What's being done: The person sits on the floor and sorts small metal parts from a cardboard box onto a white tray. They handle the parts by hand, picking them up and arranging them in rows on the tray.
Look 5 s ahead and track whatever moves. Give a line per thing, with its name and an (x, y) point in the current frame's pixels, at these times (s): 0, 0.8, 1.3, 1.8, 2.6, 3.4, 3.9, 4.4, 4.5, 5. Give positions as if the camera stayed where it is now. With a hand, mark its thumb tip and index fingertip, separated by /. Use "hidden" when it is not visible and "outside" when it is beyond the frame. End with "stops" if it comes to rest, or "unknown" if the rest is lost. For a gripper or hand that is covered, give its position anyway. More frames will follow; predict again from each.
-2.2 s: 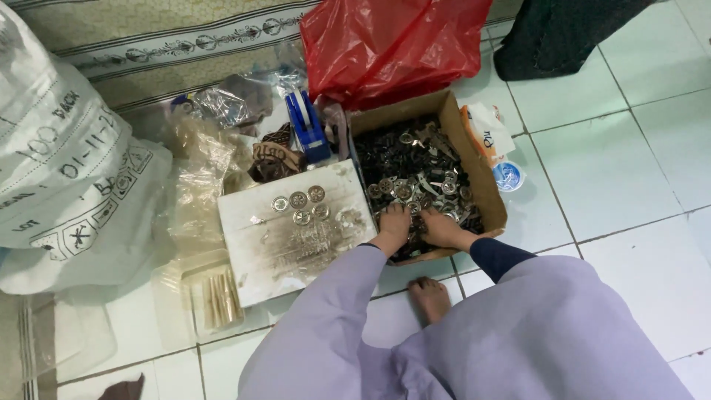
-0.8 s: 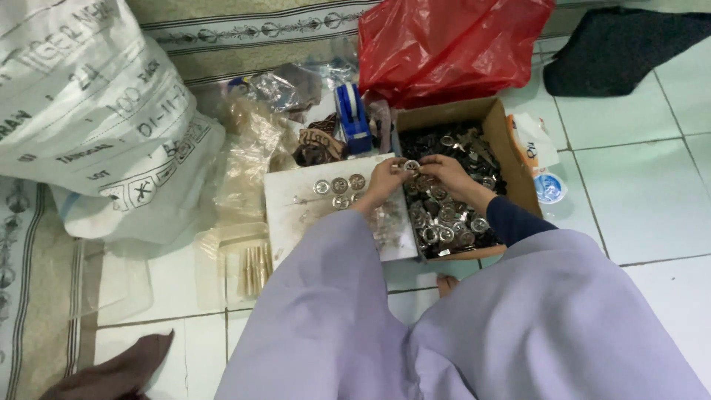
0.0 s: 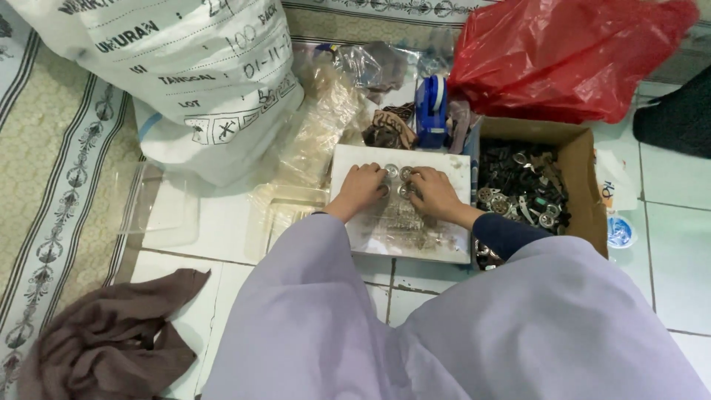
round silver metal buckle: hidden hidden hidden hidden hidden hidden (501, 229) (498, 211) (496, 204) (449, 204)
left hand: (383, 189)/(385, 174) (392, 190)/(394, 173) (392, 190)/(393, 173) (419, 178)/(420, 161) (488, 232)/(495, 218) (493, 259)/(491, 246) (507, 239)/(500, 227) (512, 221)/(503, 209) (511, 214)/(497, 198) (440, 194)/(436, 186)
right hand: (411, 197)/(410, 182) (412, 193)/(408, 176) (412, 195)/(406, 177) (461, 181)/(457, 169) (514, 249)/(522, 224) (507, 250)/(503, 247) (513, 225)/(512, 224) (506, 209)/(506, 208) (501, 203)/(500, 202) (459, 202)/(455, 194)

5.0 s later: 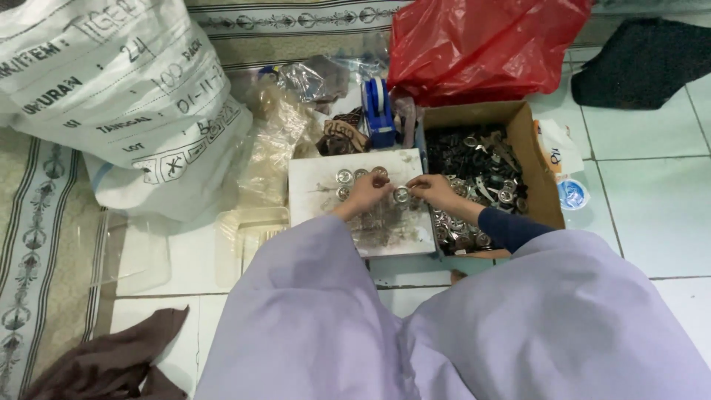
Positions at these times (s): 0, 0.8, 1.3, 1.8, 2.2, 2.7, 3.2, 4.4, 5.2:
round silver metal buckle: (401, 194) (389, 206) (388, 205) hidden hidden hidden (387, 208) stops
left hand: (391, 186)/(387, 180) (370, 199)/(371, 183) (375, 200)/(374, 187) (384, 208)/(382, 187) (383, 210)/(381, 187) (386, 207)/(383, 182) (451, 187)/(447, 168) (460, 229)/(454, 218) (469, 201)/(461, 195)
right hand: (410, 190)/(406, 184) (391, 198)/(390, 193) (394, 204)/(393, 197) (395, 205)/(389, 190) (393, 205)/(388, 188) (393, 207)/(384, 187) (452, 185)/(453, 167) (471, 226)/(468, 213) (474, 212)/(478, 215)

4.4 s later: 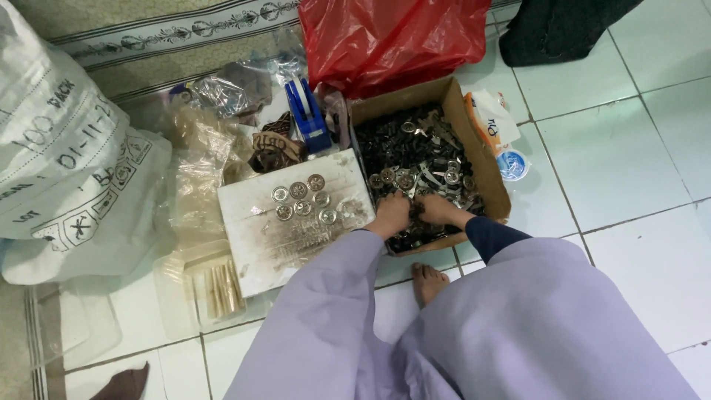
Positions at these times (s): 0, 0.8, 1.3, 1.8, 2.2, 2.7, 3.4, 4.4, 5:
round silver metal buckle: hidden (421, 199) (415, 195) (380, 183) (315, 215) (303, 226) hidden (296, 231) (296, 231)
left hand: (410, 217)/(404, 208) (409, 193)/(402, 186) (415, 195)/(409, 183) (378, 182)/(379, 167) (316, 222)/(319, 207) (310, 240)/(307, 228) (310, 227)/(302, 202) (393, 202)/(390, 177) (388, 214)/(391, 202)
right hand: (418, 215)/(415, 200) (417, 202)/(422, 203) (418, 195)/(419, 195) (381, 189)/(384, 185) (329, 216)/(325, 213) (321, 227)/(314, 222) (327, 214)/(318, 194) (410, 192)/(416, 172) (418, 224)/(409, 207)

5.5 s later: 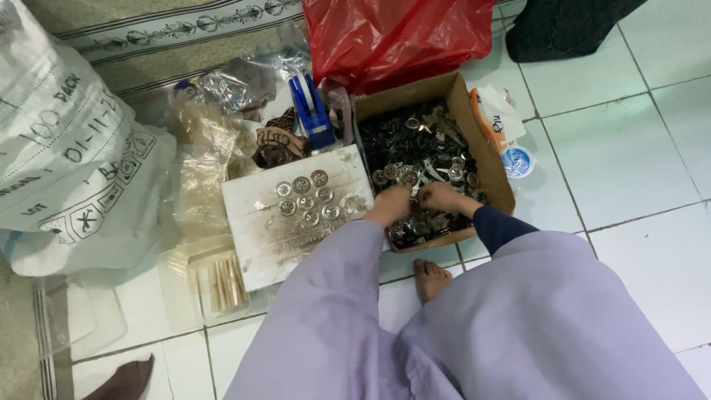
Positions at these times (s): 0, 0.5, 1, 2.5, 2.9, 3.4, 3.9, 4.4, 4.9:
round silver metal buckle: (414, 200) (406, 175) (304, 202) (289, 228) stops
left hand: (405, 202)/(405, 198) (405, 175)/(402, 163) (306, 199)/(301, 181) (300, 217)/(296, 202) (351, 174)/(347, 161) (406, 208)/(407, 190) (407, 209)/(406, 207) (407, 209)/(407, 205) (411, 195)/(407, 170)
right hand: (419, 203)/(418, 200) (409, 171)/(412, 170) (337, 198)/(332, 188) (323, 206)/(317, 191) (388, 168)/(389, 154) (421, 224)/(416, 194) (418, 227)/(415, 214) (410, 222)/(411, 211) (411, 188)/(413, 185)

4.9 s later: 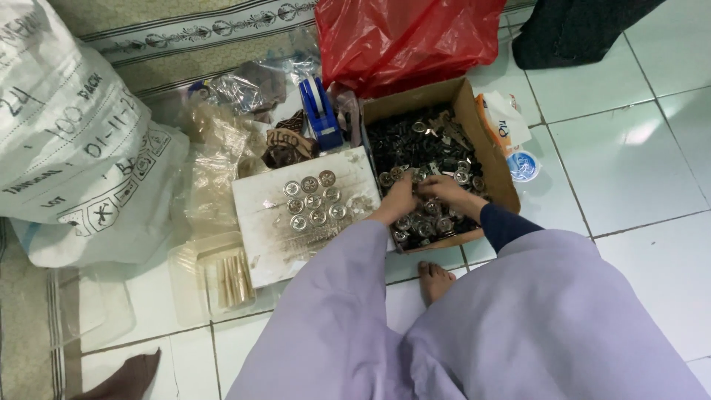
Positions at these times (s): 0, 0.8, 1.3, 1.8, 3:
round silver metal buckle: (417, 187) (319, 204) (297, 219) hidden hidden
left hand: (416, 196)/(412, 172) (300, 207)/(298, 203) (295, 231)/(295, 221) (232, 204)/(223, 194) (215, 211)/(215, 213)
right hand: (415, 189)/(418, 187) (332, 197)/(331, 181) (314, 230)/(308, 213) (270, 220)/(262, 206) (211, 208)/(230, 186)

